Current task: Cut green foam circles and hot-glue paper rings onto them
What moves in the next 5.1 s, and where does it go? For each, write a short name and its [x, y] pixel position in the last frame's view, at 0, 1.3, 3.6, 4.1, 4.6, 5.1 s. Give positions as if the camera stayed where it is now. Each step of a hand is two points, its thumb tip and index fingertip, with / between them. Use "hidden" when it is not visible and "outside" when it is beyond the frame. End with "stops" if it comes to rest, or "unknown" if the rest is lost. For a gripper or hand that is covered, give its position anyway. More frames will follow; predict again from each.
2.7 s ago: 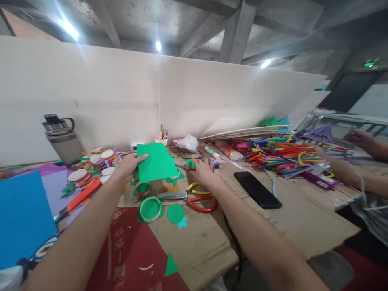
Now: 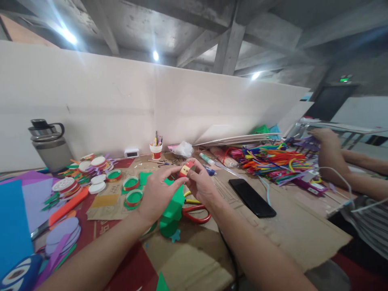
paper ring with round green foam base: [186, 169] [174, 163] [132, 158] [144, 154] [156, 156] [158, 158]
blue hot glue gun: [210, 171] [210, 171] [206, 166] [172, 154] [172, 161] [174, 162]
left hand: [186, 177]/[185, 168] [164, 158]/[166, 159] [122, 152]/[136, 150] [136, 148]/[148, 148] [147, 150]/[156, 152] [151, 151]/[158, 151]
right hand: [185, 170]/[189, 163] [184, 165]/[180, 166] [203, 165]/[205, 163] [171, 167]/[170, 160] [172, 172]/[172, 163] [173, 173]/[172, 163]

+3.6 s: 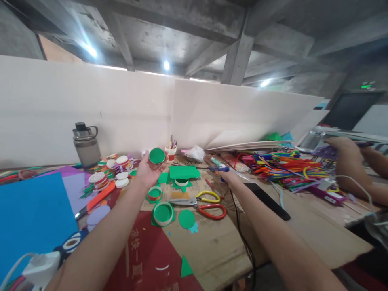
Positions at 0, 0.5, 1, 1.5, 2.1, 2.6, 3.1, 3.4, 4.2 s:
paper ring with round green foam base: [157, 156] [167, 153] [178, 155] [180, 156] stops
blue hot glue gun: [221, 167] [197, 152] [195, 159] stops
left hand: [149, 150]/[160, 149] [160, 147]/[170, 148] [170, 149]/[178, 151] [174, 150]/[180, 151] [174, 150]/[180, 150] stops
right hand: [217, 167]/[218, 165] [193, 164]/[192, 158] [193, 169]/[192, 161] stops

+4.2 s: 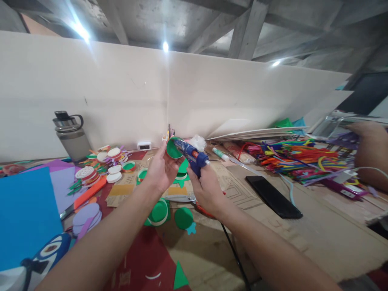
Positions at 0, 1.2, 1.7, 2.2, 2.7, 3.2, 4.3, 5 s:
paper ring with round green foam base: [175, 148] [175, 147] [167, 149] [178, 151] [197, 160] [200, 165] [199, 169] [198, 173]
blue hot glue gun: [192, 154] [193, 155] hidden hidden hidden hidden [226, 171] [226, 171]
left hand: [166, 139]/[176, 139] [167, 139]/[171, 138] [160, 143]/[167, 142] [173, 145]/[176, 142] [194, 156]/[196, 150] [196, 159]/[199, 155] [197, 161]/[196, 160] [199, 162]/[195, 166]

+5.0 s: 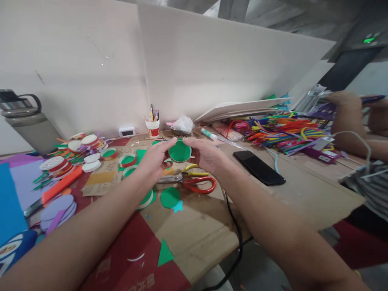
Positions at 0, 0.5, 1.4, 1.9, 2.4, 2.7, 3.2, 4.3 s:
paper ring with round green foam base: [179, 150] [174, 151] [173, 148] [173, 147] [178, 149] [172, 151] stops
left hand: [179, 137]/[176, 144] [171, 142]/[171, 142] [171, 144]/[170, 143] [166, 142]/[168, 140] [157, 135]/[161, 141] [169, 139]/[174, 144] [170, 143]/[173, 144] [171, 146]/[171, 146]
right hand: [182, 139]/[183, 143] [177, 144]/[180, 145] [175, 147]/[176, 145] [175, 147]/[177, 144] [182, 139]/[183, 142] [176, 145]/[177, 145] [175, 145]/[177, 145] [174, 148]/[176, 146]

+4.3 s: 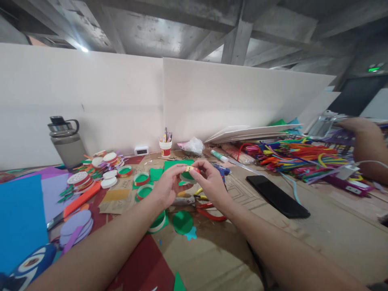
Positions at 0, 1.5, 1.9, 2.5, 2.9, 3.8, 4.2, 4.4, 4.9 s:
paper ring with round green foam base: [188, 174] [188, 173] [188, 174] [190, 175] [190, 174] [180, 165] [153, 160] [147, 156] [136, 161]
left hand: [188, 167]/[188, 167] [185, 168]/[185, 167] [186, 170]/[185, 169] [186, 171]/[186, 169] [186, 171]/[187, 169] [176, 161]/[176, 159] [151, 155]/[149, 153] [143, 153]/[142, 152] [130, 158]/[128, 157]
right hand: [191, 170]/[192, 168] [189, 173]/[191, 169] [189, 174]/[191, 169] [188, 175]/[190, 171] [188, 175]/[192, 168] [192, 173]/[196, 163] [193, 171]/[190, 170] [191, 180]/[186, 176] [182, 202]/[168, 199]

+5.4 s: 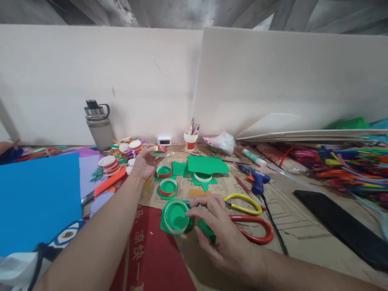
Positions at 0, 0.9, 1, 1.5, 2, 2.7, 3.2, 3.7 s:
paper ring with round green foam base: [159, 151] [162, 154] [162, 154] [162, 153] [170, 155] [175, 160] stops
left hand: [154, 148]/[152, 147] [159, 150]/[158, 148] [159, 150]/[158, 148] [159, 150]/[157, 148] [167, 152]/[169, 150] [175, 159]/[176, 155] stops
right hand: [202, 228]/[187, 216] [206, 207]/[197, 198] [206, 203]/[198, 194] [176, 156]/[175, 152] [179, 155]/[182, 149] [179, 157]/[179, 155] stops

